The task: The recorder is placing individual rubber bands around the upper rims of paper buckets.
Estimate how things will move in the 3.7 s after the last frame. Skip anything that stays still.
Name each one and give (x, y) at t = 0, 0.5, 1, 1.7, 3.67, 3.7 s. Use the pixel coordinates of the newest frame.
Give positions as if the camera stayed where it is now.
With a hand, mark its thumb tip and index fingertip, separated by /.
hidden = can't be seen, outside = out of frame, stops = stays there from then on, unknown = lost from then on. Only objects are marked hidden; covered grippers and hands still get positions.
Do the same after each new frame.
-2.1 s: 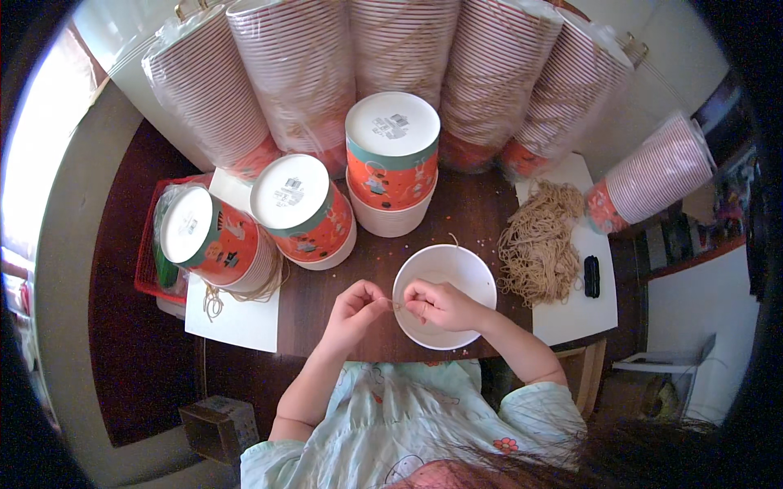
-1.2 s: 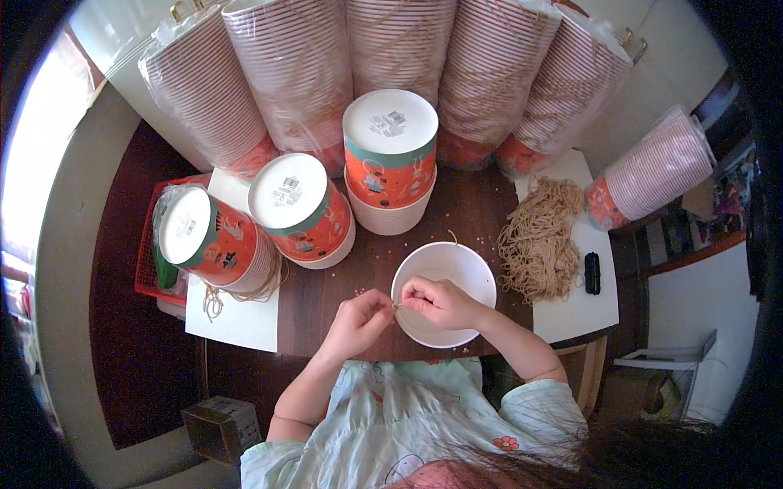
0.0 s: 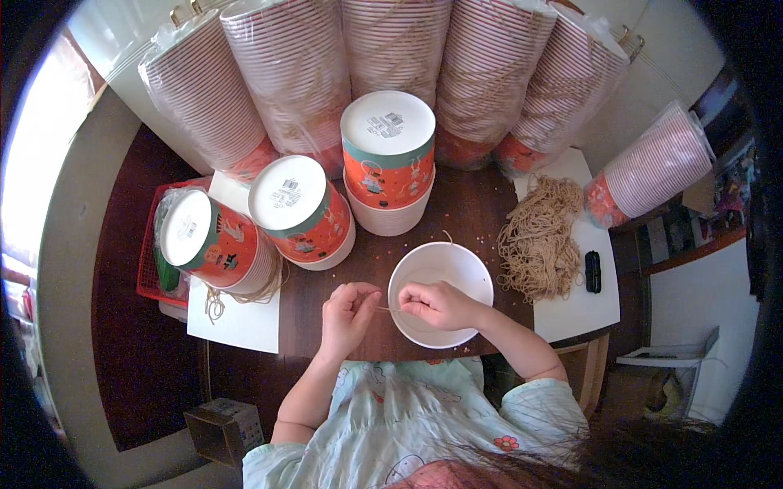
tan twine string: (388, 309) (396, 305) (397, 306) (383, 307) (402, 320) (402, 322)
left hand: (376, 298)/(373, 293) (391, 313)/(388, 307) (387, 314)/(386, 311) stops
right hand: (405, 308)/(405, 304) (400, 302)/(400, 299) (405, 300)/(407, 297) (383, 301)/(379, 281) (420, 334)/(423, 319) (419, 338)/(423, 322)

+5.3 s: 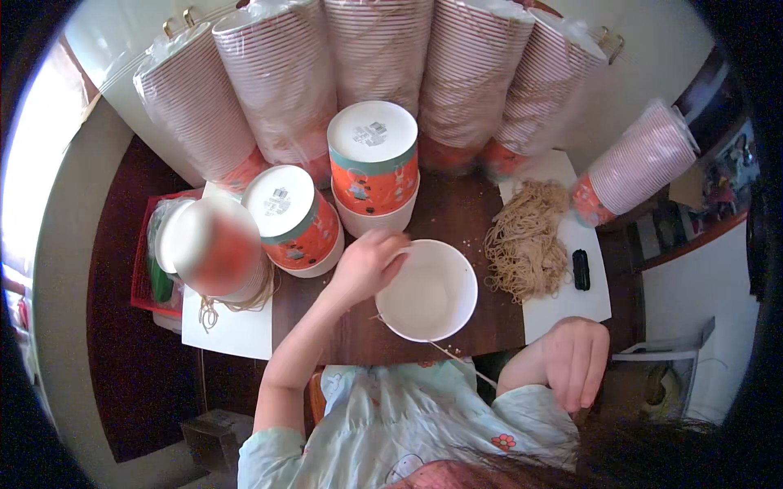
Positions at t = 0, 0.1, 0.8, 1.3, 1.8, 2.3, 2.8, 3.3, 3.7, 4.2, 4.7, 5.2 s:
orange paper bucket: (427, 290) (426, 292) (452, 261) (410, 276) (424, 276) (432, 288) (428, 287) (431, 288) (423, 290) (428, 288) (435, 292) (438, 291)
tan twine string: (462, 363) (441, 362) (440, 326) (474, 317) (469, 274) (482, 312) (477, 317) (399, 313) (465, 339) (380, 322) (385, 329) (479, 338)
left hand: (398, 263)/(402, 249) (435, 255)/(443, 240) (407, 228)/(405, 219) (362, 259)/(366, 243) (386, 302)/(369, 270) (402, 326)/(384, 297) (389, 320)/(366, 297) (381, 326)/(379, 316) (385, 333)/(370, 333) (375, 332)/(376, 325) (379, 328)/(384, 334) (384, 319)/(380, 311)
right hand: (593, 390)/(584, 400) (585, 395)/(575, 404) (406, 349)/(391, 320) (558, 280)/(554, 281) (447, 288)/(440, 280) (410, 301)/(405, 298) (409, 325)/(401, 328) (417, 312)/(410, 308) (381, 340)/(383, 323) (387, 321)/(389, 310) (390, 330)/(390, 326) (399, 321)/(401, 309)

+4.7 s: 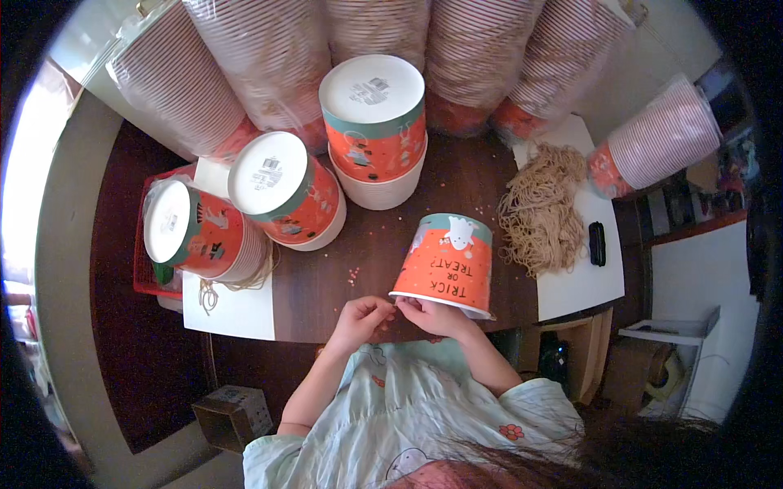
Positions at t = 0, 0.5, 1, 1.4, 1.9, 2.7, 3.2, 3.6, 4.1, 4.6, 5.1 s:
orange paper bucket: (447, 265) (450, 264) (445, 253) (444, 253) (445, 253) (441, 249) (420, 255) (399, 266) (411, 257) (440, 231) (441, 234)
tan twine string: (394, 306) (493, 316) (495, 301) (497, 297) (497, 297) (493, 226) (397, 288) (385, 293) (393, 275) (471, 220) (401, 278)
left hand: (387, 305)/(392, 310) (393, 295)/(388, 287) (389, 291)/(382, 287) (390, 292)/(383, 289) (389, 295)/(382, 289) (397, 298)/(397, 294) (359, 301)/(361, 303) (345, 289)/(344, 292) (388, 286)/(386, 283) (414, 270)/(414, 267) (392, 265)/(389, 264)
right hand: (399, 307)/(399, 301) (408, 296)/(410, 283) (401, 289)/(405, 279) (400, 289)/(403, 283) (400, 292)/(403, 284) (406, 293)/(409, 288) (417, 289)/(413, 280) (408, 288)/(404, 282) (414, 273)/(401, 271) (435, 265)/(434, 261) (417, 304)/(419, 300)

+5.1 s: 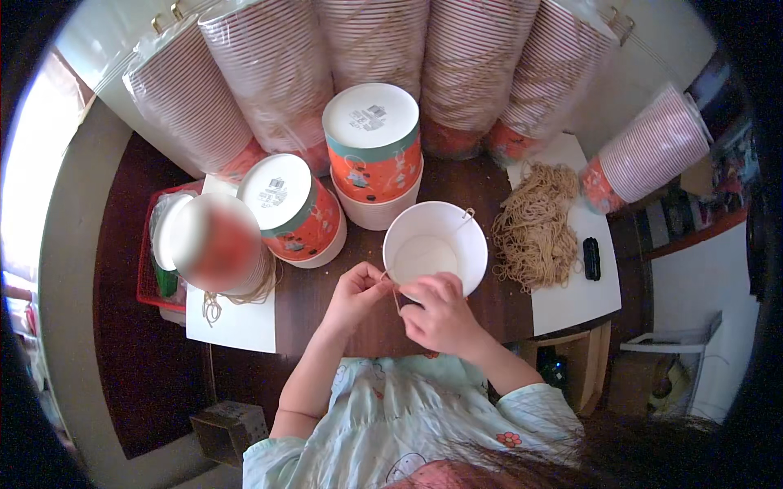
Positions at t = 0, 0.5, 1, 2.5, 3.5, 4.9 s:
tan twine string: (396, 293) (452, 241) stops
left hand: (388, 281)/(385, 281) (393, 288)/(388, 280) (395, 301)/(390, 290) (394, 292)/(394, 286) (393, 290)/(397, 291) (370, 289)/(367, 285)
right hand: (411, 317)/(413, 314) (404, 295)/(399, 275) (408, 289)/(413, 277) (407, 290)/(412, 280) (400, 298)/(401, 289) (403, 288)/(402, 284)

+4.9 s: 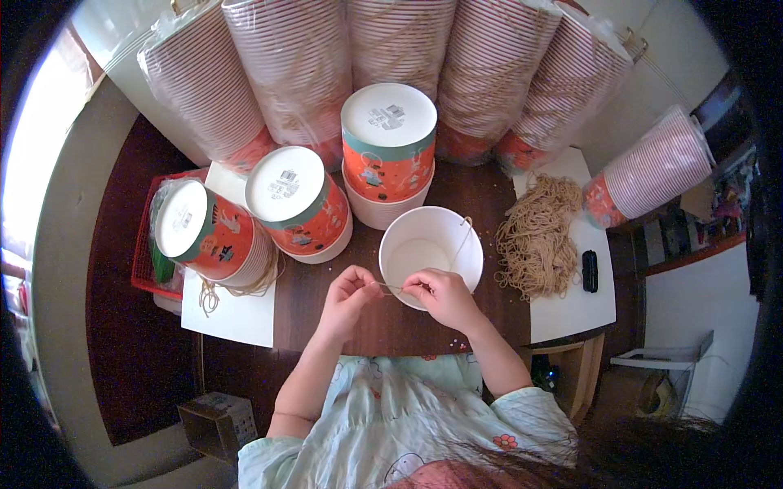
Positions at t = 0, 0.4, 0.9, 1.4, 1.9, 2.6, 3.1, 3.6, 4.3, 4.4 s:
orange paper bucket: (431, 256) (431, 255) (429, 256) (424, 257) (423, 255) (430, 256) (428, 255) (429, 256) (413, 301) (401, 296)
tan twine string: (459, 251) (460, 250) (460, 249) (453, 248) (452, 245) (449, 238) (449, 237) (454, 243) (421, 324) (419, 331)
left hand: (377, 288)/(374, 283) (392, 296)/(393, 291) (395, 290)/(397, 285) (394, 294)/(395, 285) (398, 296)/(393, 290) (394, 309)/(385, 295) (406, 304)/(403, 298) (399, 305)/(397, 303) (365, 320)/(359, 322) (347, 320)/(343, 322)
right hand: (409, 288)/(409, 285) (405, 289)/(405, 286) (409, 284)/(409, 282) (415, 280)/(415, 280) (405, 281)/(408, 267) (434, 282)/(444, 270) (436, 277)/(440, 266) (449, 271)/(459, 263) (378, 396)/(373, 392) (377, 405)/(369, 402)

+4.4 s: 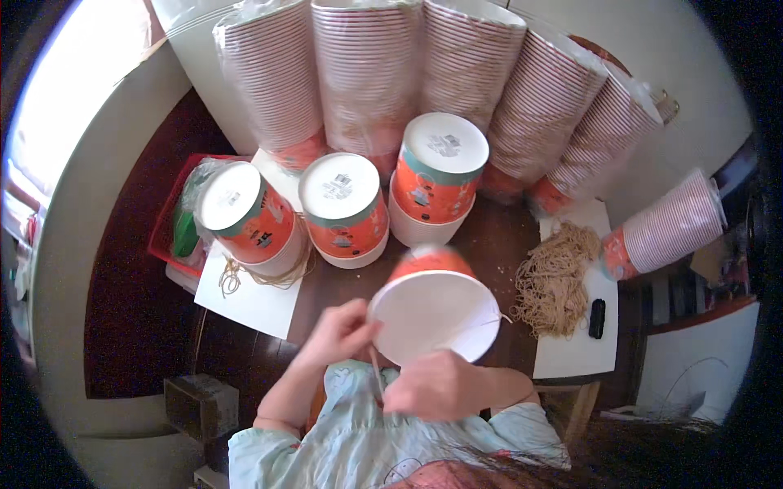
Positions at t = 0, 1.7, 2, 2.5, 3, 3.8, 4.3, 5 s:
orange paper bucket: (434, 308) (250, 209) stops
orange paper bucket: (343, 205) (347, 206) (340, 196) (428, 189) (443, 303) (476, 295) (456, 297) (465, 342)
left hand: (376, 323)/(371, 325) (259, 239)/(241, 216) (194, 452)/(257, 476) (196, 464)/outside (221, 486)/outside (383, 325)/(395, 320) (424, 269)/(424, 247) (423, 330)/(418, 302)
right hand: (398, 404)/(393, 399) (363, 223)/(366, 209) (365, 208)/(374, 194) (503, 220)/(512, 208) (486, 302)/(474, 294) (530, 278)/(529, 271) (527, 269)/(525, 267) (449, 319)/(453, 313)

